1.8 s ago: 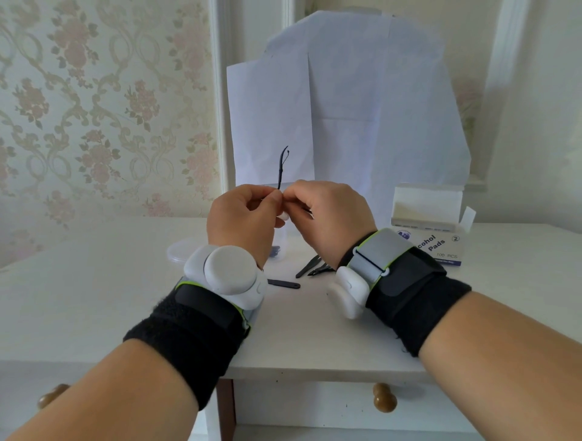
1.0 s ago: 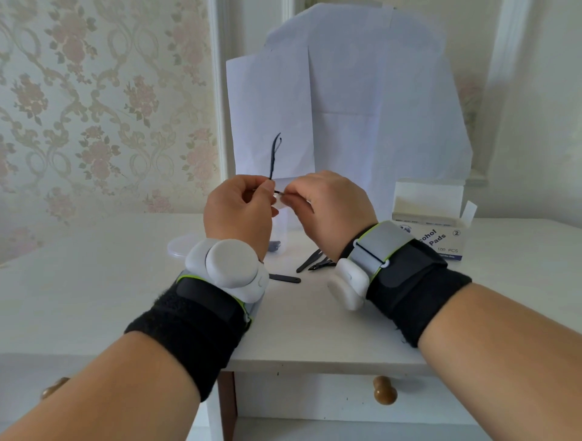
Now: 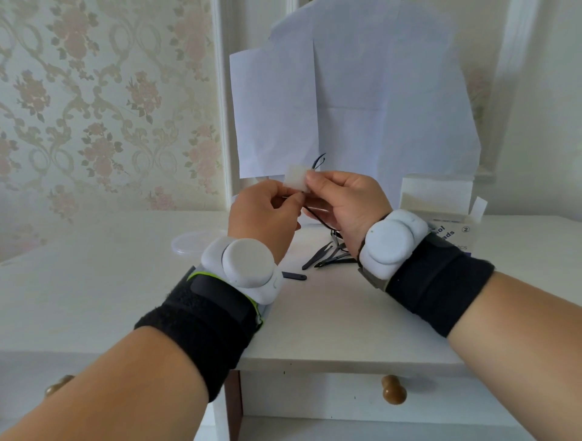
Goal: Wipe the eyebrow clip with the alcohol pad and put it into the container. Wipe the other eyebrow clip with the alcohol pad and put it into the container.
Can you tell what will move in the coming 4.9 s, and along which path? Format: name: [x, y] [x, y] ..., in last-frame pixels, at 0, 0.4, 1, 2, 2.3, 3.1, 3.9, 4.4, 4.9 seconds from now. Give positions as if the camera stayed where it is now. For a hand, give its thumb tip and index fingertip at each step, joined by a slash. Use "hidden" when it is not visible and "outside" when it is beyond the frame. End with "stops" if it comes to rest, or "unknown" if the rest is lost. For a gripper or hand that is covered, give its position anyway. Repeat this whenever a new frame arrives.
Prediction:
black eyebrow clip: [304, 201] [309, 203] [288, 173] [275, 171] [285, 174] [285, 182] [293, 219] stops
white alcohol pad: [296, 178] [312, 166] [318, 178] hidden hidden hidden hidden hidden hidden
left hand: [297, 192]/[302, 196] [304, 197]/[313, 202] [300, 179]/[306, 199] [282, 176]/[297, 194] [280, 168]/[302, 197] [282, 210]/[270, 205] [287, 205]/[274, 186] [336, 256]/[335, 254] [337, 258]/[323, 259]
right hand: [306, 175]/[300, 182] [323, 165]/[316, 174] [321, 173]/[315, 175] [296, 169]/[300, 161] [308, 166]/[305, 175] [301, 181]/[313, 206] [324, 155]/[328, 206] [333, 170]/[323, 210] [337, 165]/[325, 207]

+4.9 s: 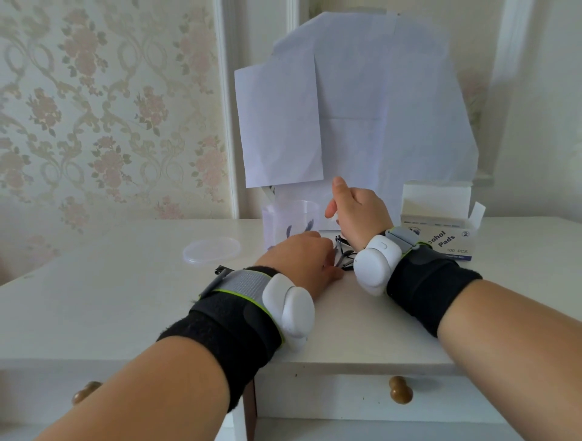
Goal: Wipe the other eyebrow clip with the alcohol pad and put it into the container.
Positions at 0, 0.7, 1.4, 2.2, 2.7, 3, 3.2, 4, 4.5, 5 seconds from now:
black eyebrow clip: [343, 264] [342, 253] [322, 232] [304, 202] [288, 193] [290, 192] [290, 190] [301, 208] [291, 208] [293, 203]
left hand: [343, 264]/[329, 264] [323, 248]/[320, 249] [306, 212]/[306, 223] [298, 185]/[290, 188] [276, 188]/[285, 202] [278, 187]/[292, 198] [284, 186]/[288, 198] [287, 204]/[299, 205] [307, 194]/[297, 196] [295, 197]/[307, 204]
right hand: [340, 175]/[330, 215] [344, 176]/[344, 201] [330, 193]/[332, 204] [302, 194]/[298, 199] [293, 193]/[298, 203] [294, 193]/[300, 202] [300, 191]/[300, 193] [312, 184]/[318, 188] [309, 191]/[313, 196] [315, 187]/[313, 189]

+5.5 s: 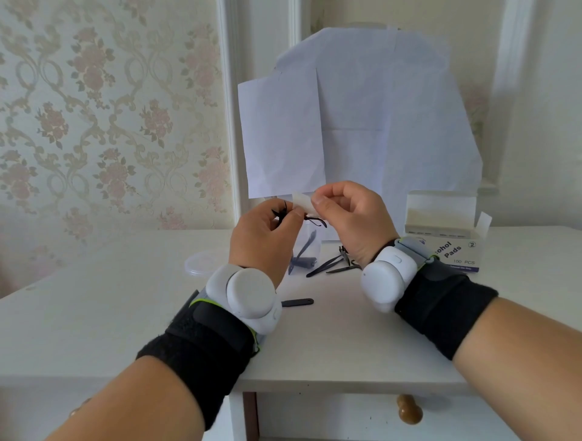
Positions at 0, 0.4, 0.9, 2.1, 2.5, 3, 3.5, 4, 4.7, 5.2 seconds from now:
black eyebrow clip: [297, 216] [301, 219] [300, 219] [307, 223] [300, 220] [307, 216] [315, 212] [306, 208] [318, 212] [307, 205]
white alcohol pad: [303, 202] [309, 203] [313, 201] [300, 211] [300, 212] [307, 204] [316, 200] [309, 197] [313, 197] [318, 188]
left hand: [299, 205]/[311, 211] [306, 212]/[318, 218] [301, 210]/[309, 217] [306, 210]/[311, 226] [306, 208]/[313, 226] [311, 211]/[322, 223] [315, 212]/[323, 222] [305, 207]/[316, 216] [308, 214]/[314, 224] [296, 212]/[303, 222]
right hand: [315, 194]/[315, 196] [312, 208]/[303, 210] [315, 191]/[325, 206] [303, 204]/[306, 206] [300, 209]/[300, 208] [313, 202]/[312, 210] [321, 201]/[325, 213] [312, 200]/[303, 201] [322, 197]/[307, 201] [322, 183]/[316, 185]

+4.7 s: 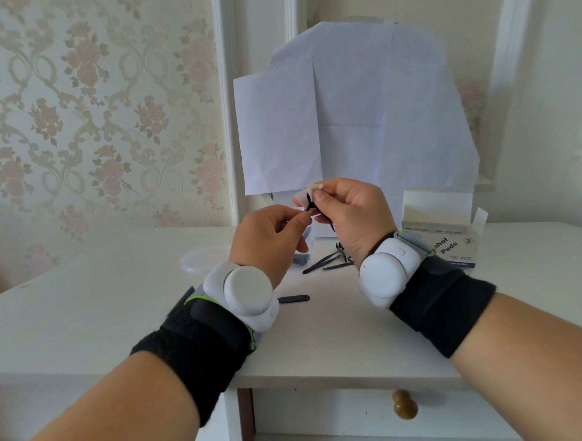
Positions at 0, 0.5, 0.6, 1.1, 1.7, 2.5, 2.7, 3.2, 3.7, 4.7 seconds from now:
black eyebrow clip: [314, 208] [303, 201] [303, 203] [305, 204] [311, 212] [318, 222] [312, 212] [300, 205] [297, 201] [289, 197]
white alcohol pad: [309, 193] [314, 184] [309, 183] [312, 174] [293, 198] [299, 200] [314, 182] [299, 207] [300, 202] [292, 207]
left hand: [304, 210]/[310, 220] [292, 208]/[298, 218] [294, 209]/[299, 219] [293, 209]/[305, 219] [301, 204]/[311, 222] [302, 212]/[312, 218] [296, 210]/[308, 218] [289, 203]/[302, 214] [285, 200]/[298, 212] [269, 196]/[286, 209]
right hand: [318, 193]/[303, 197] [318, 179]/[312, 181] [311, 180]/[308, 180] [325, 162]/[317, 162] [300, 192]/[299, 190] [305, 195]/[305, 200] [325, 174]/[319, 176] [300, 198]/[294, 201] [304, 191]/[309, 192] [301, 204]/[299, 207]

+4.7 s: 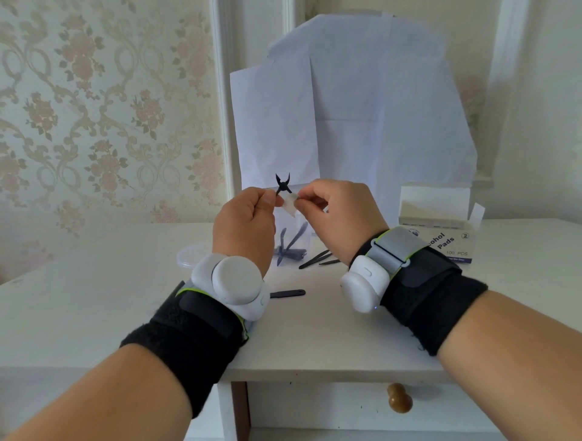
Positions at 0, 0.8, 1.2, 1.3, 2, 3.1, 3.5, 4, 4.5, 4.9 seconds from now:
black eyebrow clip: [285, 191] [278, 193] [271, 195] [271, 197] [280, 194] [294, 207] [292, 205] [288, 204] [293, 210] [296, 211]
white alcohol pad: [288, 202] [287, 205] [291, 210] [292, 210] [317, 173] [324, 169] [322, 167] [297, 186] [298, 188] [305, 181]
left hand: [265, 190]/[282, 203] [267, 186]/[273, 191] [256, 186]/[266, 190] [256, 187]/[267, 192] [268, 191]/[278, 197] [287, 203]/[294, 205] [285, 201]/[291, 204] [278, 201]/[289, 202] [284, 206]/[292, 208] [289, 208]/[297, 213]
right hand: [298, 198]/[295, 202] [293, 199]/[290, 204] [298, 202]/[287, 202] [299, 203]/[287, 204] [321, 168]/[318, 172] [325, 176]/[317, 179] [322, 173]/[313, 180] [307, 197]/[294, 192] [293, 191]/[292, 199] [302, 184]/[291, 194]

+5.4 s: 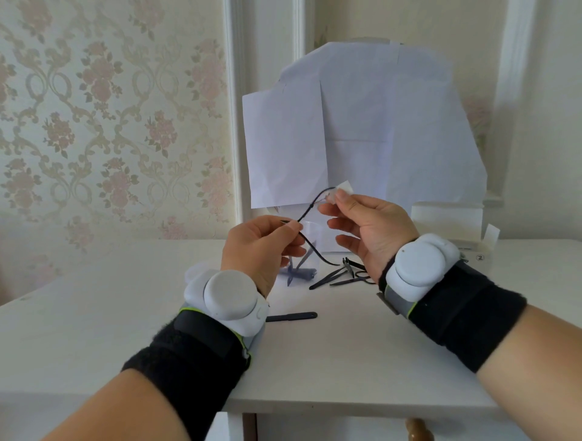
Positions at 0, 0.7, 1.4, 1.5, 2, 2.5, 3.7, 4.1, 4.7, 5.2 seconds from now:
black eyebrow clip: [301, 227] [297, 213] [295, 215] [292, 214] [272, 205] [281, 206] [301, 209] [295, 220] [289, 219] [286, 220]
white alcohol pad: [340, 192] [298, 229] [298, 225] [295, 226] [299, 223] [291, 242] [336, 222] [332, 212] [323, 207] [319, 202]
left hand: [293, 226]/[300, 229] [287, 216]/[292, 217] [286, 218]/[291, 224] [280, 215]/[287, 221] [255, 203]/[264, 208] [264, 207]/[274, 209] [294, 209]/[301, 214] [301, 223]/[303, 224] [294, 220]/[294, 222] [292, 222]/[297, 225]
right hand: [336, 192]/[328, 201] [296, 223]/[294, 240] [296, 224]/[299, 233] [297, 224]/[297, 231] [305, 220]/[293, 222] [295, 221]/[296, 244] [341, 215]/[342, 223] [325, 202]/[326, 226] [336, 196]/[322, 218] [318, 207]/[314, 219]

